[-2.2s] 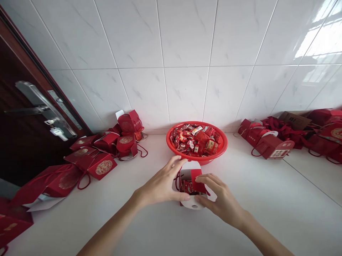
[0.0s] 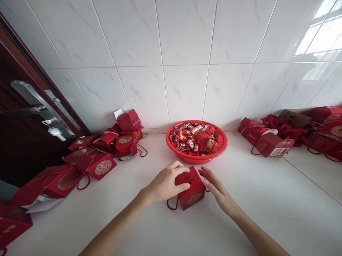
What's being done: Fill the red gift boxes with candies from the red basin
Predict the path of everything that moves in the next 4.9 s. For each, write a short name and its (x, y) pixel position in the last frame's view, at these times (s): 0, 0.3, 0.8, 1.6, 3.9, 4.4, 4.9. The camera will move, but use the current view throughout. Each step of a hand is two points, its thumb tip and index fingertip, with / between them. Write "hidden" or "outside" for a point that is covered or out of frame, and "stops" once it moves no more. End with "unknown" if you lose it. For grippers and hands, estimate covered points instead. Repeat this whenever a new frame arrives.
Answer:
red gift box with cord handles: (190, 188) (190, 189) (191, 190) (199, 187) (289, 160) stops
left hand: (189, 185)/(192, 173) (189, 185)/(188, 169) (191, 187)/(187, 172) (206, 172)/(205, 152) (184, 187)/(183, 187) (167, 167)/(169, 168) (132, 150)/(131, 139)
right hand: (203, 181)/(199, 169) (204, 178)/(196, 168) (216, 168)/(212, 164) (197, 169)/(205, 173) (280, 140)/(285, 136) (206, 174)/(208, 180) (197, 191)/(204, 199)

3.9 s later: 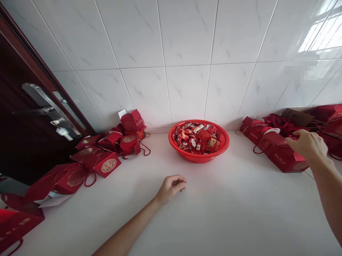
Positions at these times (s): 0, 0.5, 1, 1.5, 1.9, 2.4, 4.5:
red gift box with cord handles: (130, 144) (130, 144) (131, 145) (132, 144) (133, 149) (135, 149) (184, 184)
left hand: (186, 185)/(186, 185) (170, 165)/(172, 166) (136, 148)/(135, 138) (139, 146)/(133, 140) (139, 151)/(133, 141) (138, 148)/(136, 143) (168, 182)/(178, 160)
right hand: (282, 138)/(287, 135) (208, 171)/(211, 177) (199, 188)/(206, 196) (198, 191)/(205, 198) (198, 192)/(204, 199) (198, 192)/(204, 199) (200, 165)/(197, 168)

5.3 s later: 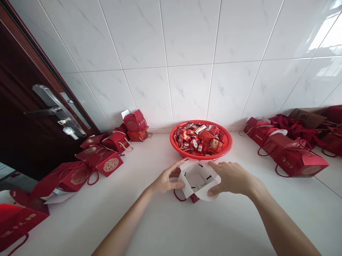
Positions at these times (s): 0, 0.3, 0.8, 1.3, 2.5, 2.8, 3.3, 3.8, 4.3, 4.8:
large red snack packet: hidden hidden (209, 137) (207, 134) (208, 137) (209, 138) (210, 138) (213, 136) (213, 136) (217, 132)
dark red and black wrapped candy: hidden hidden hidden hidden hidden hidden hidden (197, 134) (201, 133) (211, 129)
left hand: (186, 186)/(186, 159) (186, 186)/(187, 160) (191, 146)/(193, 145) (203, 151)/(206, 141) (194, 148)/(200, 145) (201, 148)/(201, 146) (200, 154)/(198, 152) (203, 136)/(202, 132) (207, 136)/(203, 132) (192, 137)/(193, 130)
right hand: (209, 192)/(211, 175) (213, 178)/(220, 171) (213, 135)/(221, 140) (210, 129)/(212, 135) (212, 128)/(213, 130) (212, 129)/(215, 131) (212, 129)/(215, 132) (212, 129)/(213, 131) (206, 131)/(209, 133) (214, 127)/(216, 129)

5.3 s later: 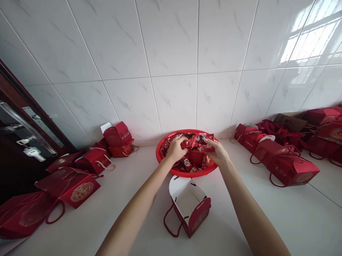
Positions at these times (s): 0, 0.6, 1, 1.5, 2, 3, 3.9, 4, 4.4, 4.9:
large red snack packet: (207, 143) (203, 145) (208, 141) (209, 141) (208, 141) (207, 140) (206, 151) (206, 151) (206, 152) (208, 155)
orange-red wrapped candy: hidden hidden hidden hidden (189, 153) (182, 152) (180, 201) (184, 211) stops
red and gold wrapped candy: (184, 144) (186, 143) (203, 146) (203, 146) (203, 146) (202, 145) (186, 162) (185, 163) (186, 168) (183, 201)
dark red and black wrapped candy: (201, 139) (198, 142) (204, 138) (203, 138) (203, 138) (201, 138) (196, 153) (196, 154) (195, 155) (196, 160)
left hand: (185, 148)/(188, 140) (192, 146)/(191, 139) (182, 146)/(189, 146) (190, 169)/(199, 171) (184, 161)/(192, 159) (191, 154)/(192, 152) (185, 184)/(189, 171) (186, 178)/(188, 163) (188, 170)/(191, 160) (186, 176)/(189, 163)
right hand: (202, 138)/(205, 139) (199, 142)/(205, 145) (204, 137)/(210, 141) (205, 137)/(209, 140) (204, 137)/(210, 141) (202, 137)/(204, 139) (194, 157)/(193, 154) (193, 158)/(193, 157) (194, 160)/(191, 157) (195, 165)/(193, 157)

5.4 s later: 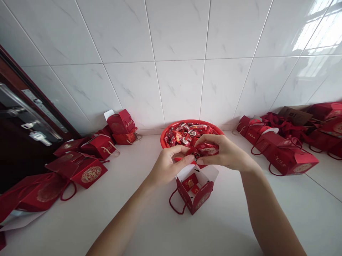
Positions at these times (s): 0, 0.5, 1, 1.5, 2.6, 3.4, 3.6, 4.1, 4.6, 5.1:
red gift box with cord handles: (194, 190) (194, 190) (194, 190) (194, 190) (197, 188) (206, 194) (198, 197) (202, 199) stops
large red snack packet: (208, 149) (207, 143) (212, 140) (216, 143) (196, 184) (203, 193) (205, 195) (201, 201) (202, 202) hidden
dark red and black wrapped candy: (194, 153) (189, 145) (194, 152) (192, 190) hidden hidden hidden hidden hidden hidden
left hand: (195, 155)/(197, 153) (189, 147)/(186, 146) (194, 154)/(195, 151) (189, 174)/(189, 166) (183, 185)/(196, 162) unknown
right hand: (196, 160)/(196, 151) (197, 155)/(197, 146) (202, 152)/(199, 141) (207, 136)/(211, 140) (206, 165)/(199, 166) (220, 203)/(217, 200) (218, 207)/(216, 206) (219, 203)/(215, 198) (222, 197)/(221, 195) (224, 202)/(216, 189)

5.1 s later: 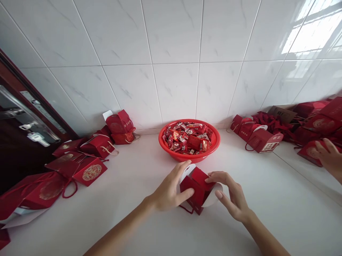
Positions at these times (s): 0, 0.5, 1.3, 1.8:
red gift box with cord handles: (197, 189) (199, 187) (192, 182) (200, 174)
left hand: (194, 191)/(192, 161) (198, 185)/(198, 176) (187, 177)/(186, 162) (212, 148)/(212, 138)
right hand: (216, 190)/(210, 180) (206, 179)/(204, 165) (214, 158)/(214, 165) (199, 156)/(205, 160)

